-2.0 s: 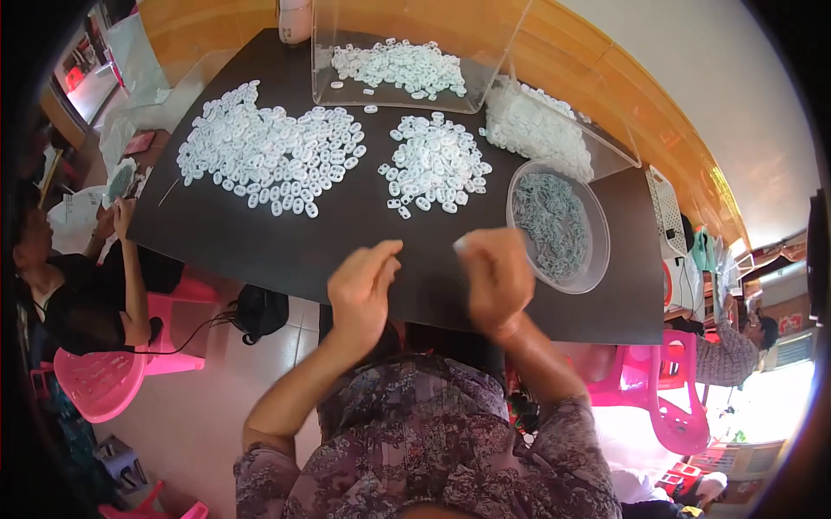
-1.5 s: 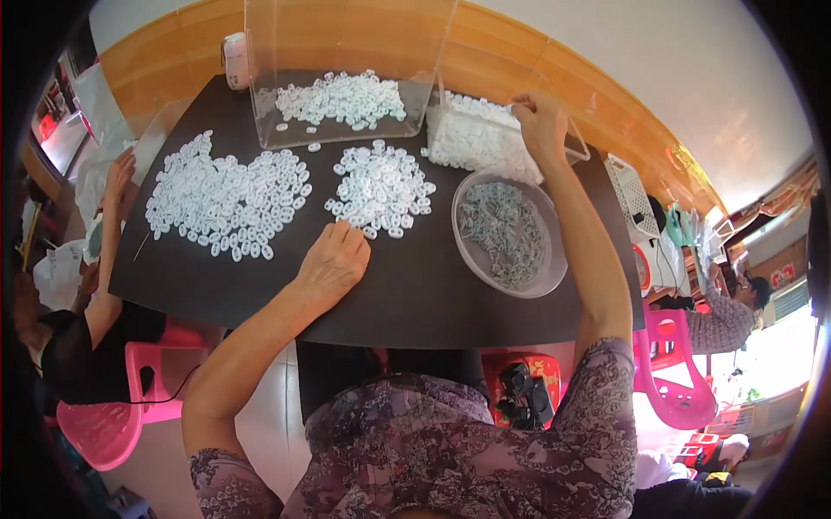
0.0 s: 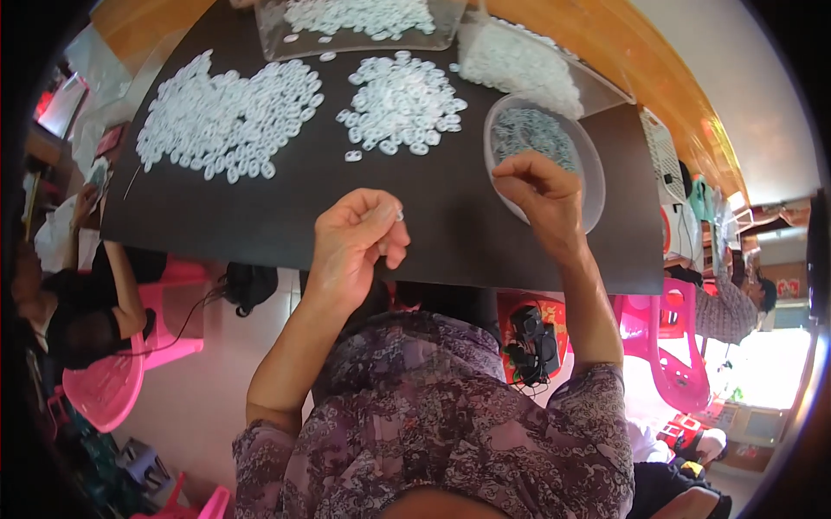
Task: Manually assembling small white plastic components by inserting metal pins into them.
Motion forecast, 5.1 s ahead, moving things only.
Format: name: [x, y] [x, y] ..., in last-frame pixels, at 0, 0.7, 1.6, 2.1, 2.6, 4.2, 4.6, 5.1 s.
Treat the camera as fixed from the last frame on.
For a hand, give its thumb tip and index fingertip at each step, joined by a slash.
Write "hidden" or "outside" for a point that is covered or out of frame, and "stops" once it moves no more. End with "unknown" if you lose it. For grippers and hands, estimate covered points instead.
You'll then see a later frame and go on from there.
white two-hole plastic insert: [399, 215] [384, 231] [381, 236] [367, 227] [361, 225] [332, 216] [341, 218] [345, 213]
small metal spring pin: hidden [398, 230] [390, 234] [372, 229] [365, 225] [343, 212] [351, 214] [351, 209]
white oval plastic shell: [388, 147] [388, 147] [388, 147] [388, 147] [388, 147] [388, 147] [391, 157] [392, 167]
left hand: [392, 203]/[395, 208] [376, 224]/[384, 221] [382, 241]/[382, 231] [369, 229]/[373, 224] [361, 228]/[365, 221] [331, 219]/[338, 208] [339, 220]/[346, 208] [339, 213]/[346, 205]
right hand: [500, 183]/[498, 172] [408, 232]/[406, 209] [396, 240]/[396, 222] [382, 224]/[381, 215] [375, 225]/[372, 215] [426, 162]/[418, 155] [401, 162]/[400, 154] [396, 167]/[398, 160]

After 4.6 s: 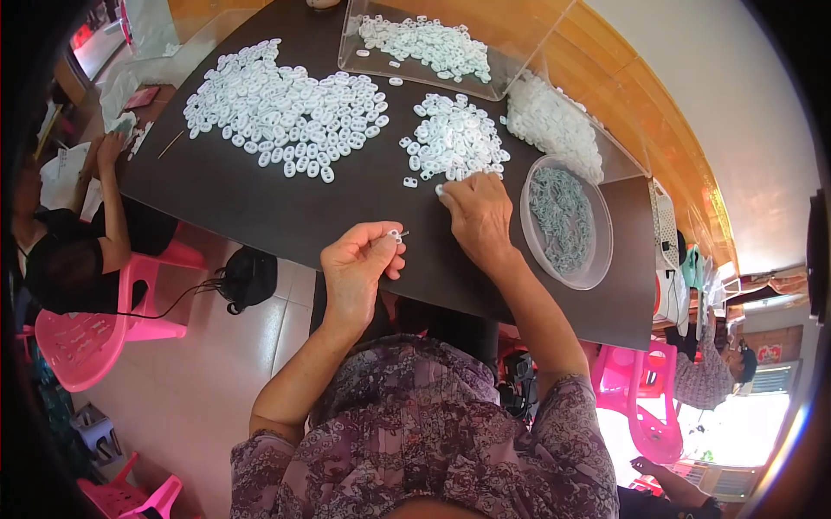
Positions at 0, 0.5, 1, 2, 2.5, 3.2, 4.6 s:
white two-hole plastic insert: [393, 235] [400, 231] [406, 237] [401, 241] [408, 247] [414, 253] [410, 274]
white oval plastic shell: [441, 189] [441, 198] [429, 224] [406, 235] [409, 237] [416, 245] [410, 265]
left hand: [393, 236]/[399, 227] [395, 230]/[401, 224] [405, 238]/[409, 227] [402, 245]/[403, 224] [400, 243]/[405, 221] [409, 254]/[412, 229] [397, 271]/[404, 249]
right hand: [448, 196]/[449, 188] [444, 199]/[448, 193] [438, 222]/[434, 215] [419, 235]/[412, 230] [414, 256]/[413, 234] [416, 260]/[424, 235] [396, 276]/[417, 251]

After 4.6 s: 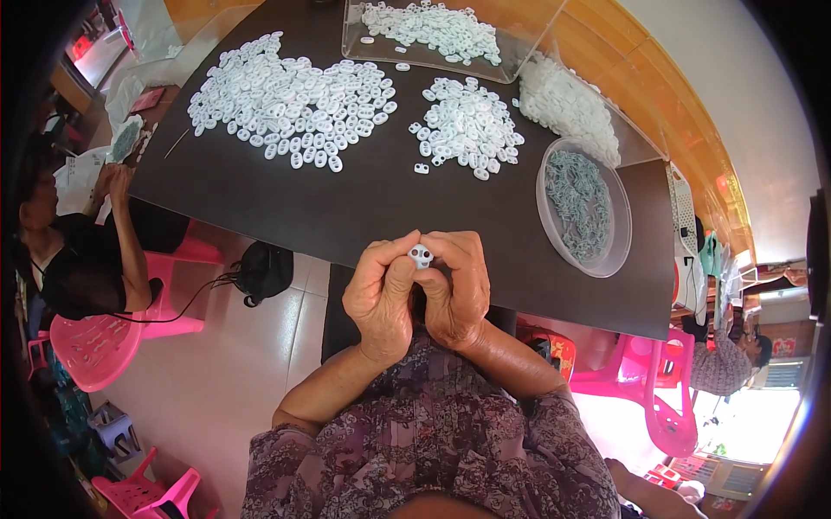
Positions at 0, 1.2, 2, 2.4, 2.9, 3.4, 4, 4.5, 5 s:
white two-hole plastic insert: [422, 167] [424, 168] hidden hidden [451, 236] [453, 238] [440, 245] [435, 247] [431, 247]
small metal spring pin: hidden hidden hidden hidden hidden [539, 213] [449, 248] [442, 248] [434, 247]
left hand: [408, 261]/[415, 238] [417, 176]/[418, 167] [435, 222]/[433, 212] [455, 240]/[454, 233] [455, 235]/[450, 225] [455, 240]/[456, 222] [440, 244]/[442, 244] [437, 250]/[439, 246] [428, 250]/[426, 250]
right hand: [408, 266]/[428, 240] [622, 103]/[623, 97] [551, 199]/[552, 194] [546, 204]/[545, 200] [545, 204]/[548, 205] [546, 218]/[550, 212] [458, 250]/[457, 241] [451, 253]/[453, 240] [441, 251]/[443, 241]

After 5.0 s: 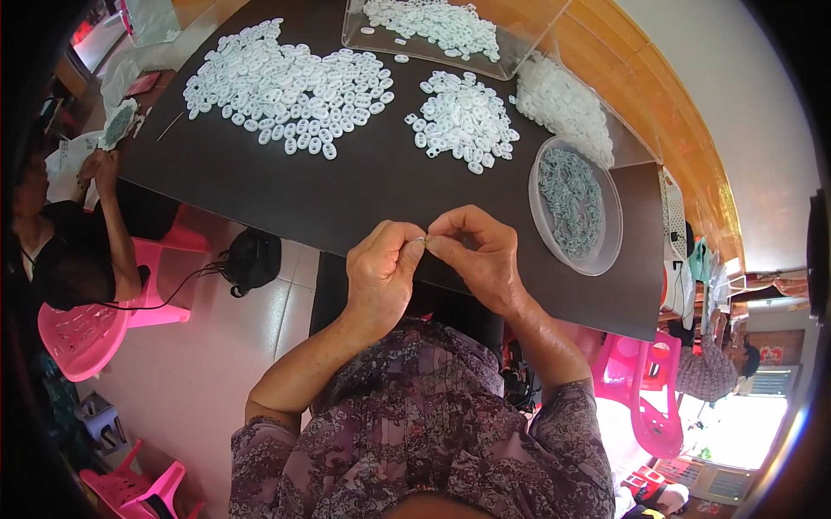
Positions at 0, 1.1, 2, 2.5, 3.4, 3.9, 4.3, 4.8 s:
white two-hole plastic insert: [423, 239] [413, 229] [399, 219] [403, 217] [405, 216] [407, 218] [409, 219] [409, 225]
small metal spring pin: [426, 239] [418, 231] [407, 216] [410, 214] [413, 214] [415, 215] [417, 215] [418, 221]
white oval plastic shell: [475, 167] [475, 167] [475, 167] [475, 167] [452, 197] [434, 217] [434, 211] [429, 212]
left hand: [420, 242]/[418, 241] [412, 228]/[417, 226] [401, 215]/[407, 213] stops
right hand: [433, 243]/[436, 233] [429, 233]/[429, 228] [725, 341]/[718, 345] [502, 182]/[502, 171] [455, 206]/[459, 188] [443, 208]/[431, 206] stops

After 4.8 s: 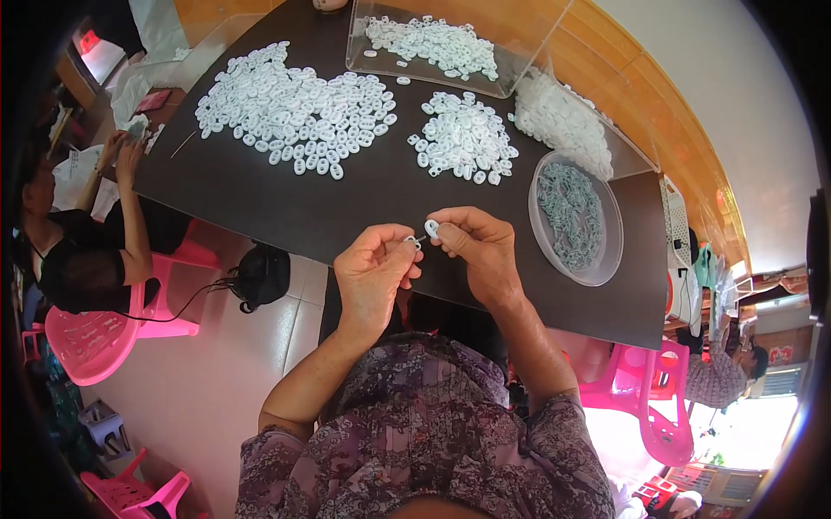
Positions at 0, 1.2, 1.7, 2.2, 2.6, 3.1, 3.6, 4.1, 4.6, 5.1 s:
white two-hole plastic insert: [413, 241] [414, 243] [412, 245] [416, 250] [421, 250] [423, 256] [422, 261] [418, 265] [416, 268] [414, 274]
white oval plastic shell: [432, 228] [423, 234] [418, 239] [418, 243] [421, 241] [423, 247] [424, 254] [419, 257] [416, 260] [415, 268]
left hand: [410, 242]/[413, 232] [413, 245]/[415, 236] [414, 247]/[414, 229] [415, 249]/[416, 229] [412, 244]/[417, 229] [412, 250]/[417, 235] [412, 258]/[418, 234] [407, 261]/[411, 244] [402, 264]/[409, 244] [400, 272]/[411, 255]
right hand: [442, 229]/[434, 219] [434, 238]/[432, 227] [431, 243]/[424, 231] [432, 247]/[425, 236] [425, 262]/[425, 232] [424, 266]/[429, 237] [422, 270]/[430, 243] [418, 273]/[427, 246] [411, 277]/[423, 250] [410, 278]/[421, 255]

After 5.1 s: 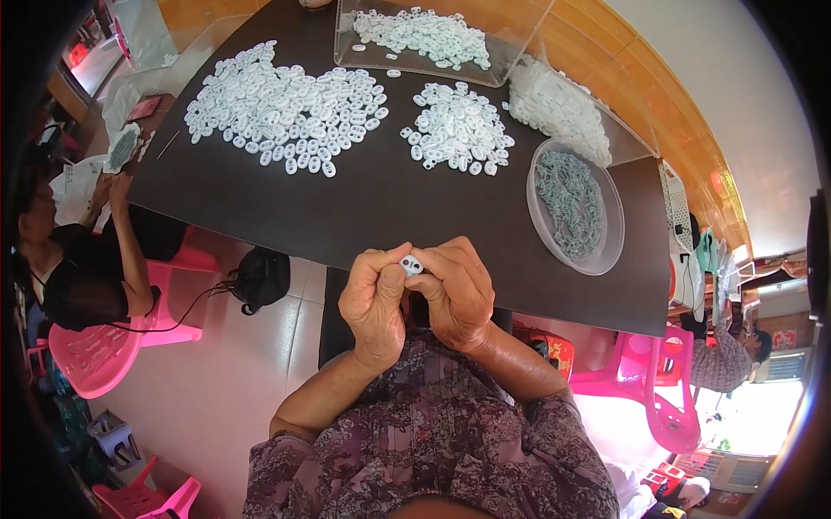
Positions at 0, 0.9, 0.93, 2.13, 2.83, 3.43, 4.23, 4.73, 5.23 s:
white oval plastic shell: [412, 265] [415, 272] [415, 272] [439, 258] hidden hidden hidden hidden hidden
white two-hole plastic insert: hidden hidden hidden hidden hidden [430, 175] [446, 216] [457, 236] [452, 235]
left hand: [397, 270]/[408, 252] [400, 274]/[411, 259] [400, 274]/[411, 259] [420, 268]/[428, 238] [416, 166]/[422, 156] [421, 174]/[422, 174] [443, 219]/[440, 214] [452, 228]/[453, 226] [450, 230]/[450, 229]
right hand: [408, 275]/[418, 251] [410, 276]/[420, 259] [410, 275]/[420, 259] [443, 257]/[450, 249] [589, 115]/[593, 104] [560, 205]/[562, 199] [544, 182]/[546, 182] [546, 179]/[549, 182] [501, 233]/[503, 221]

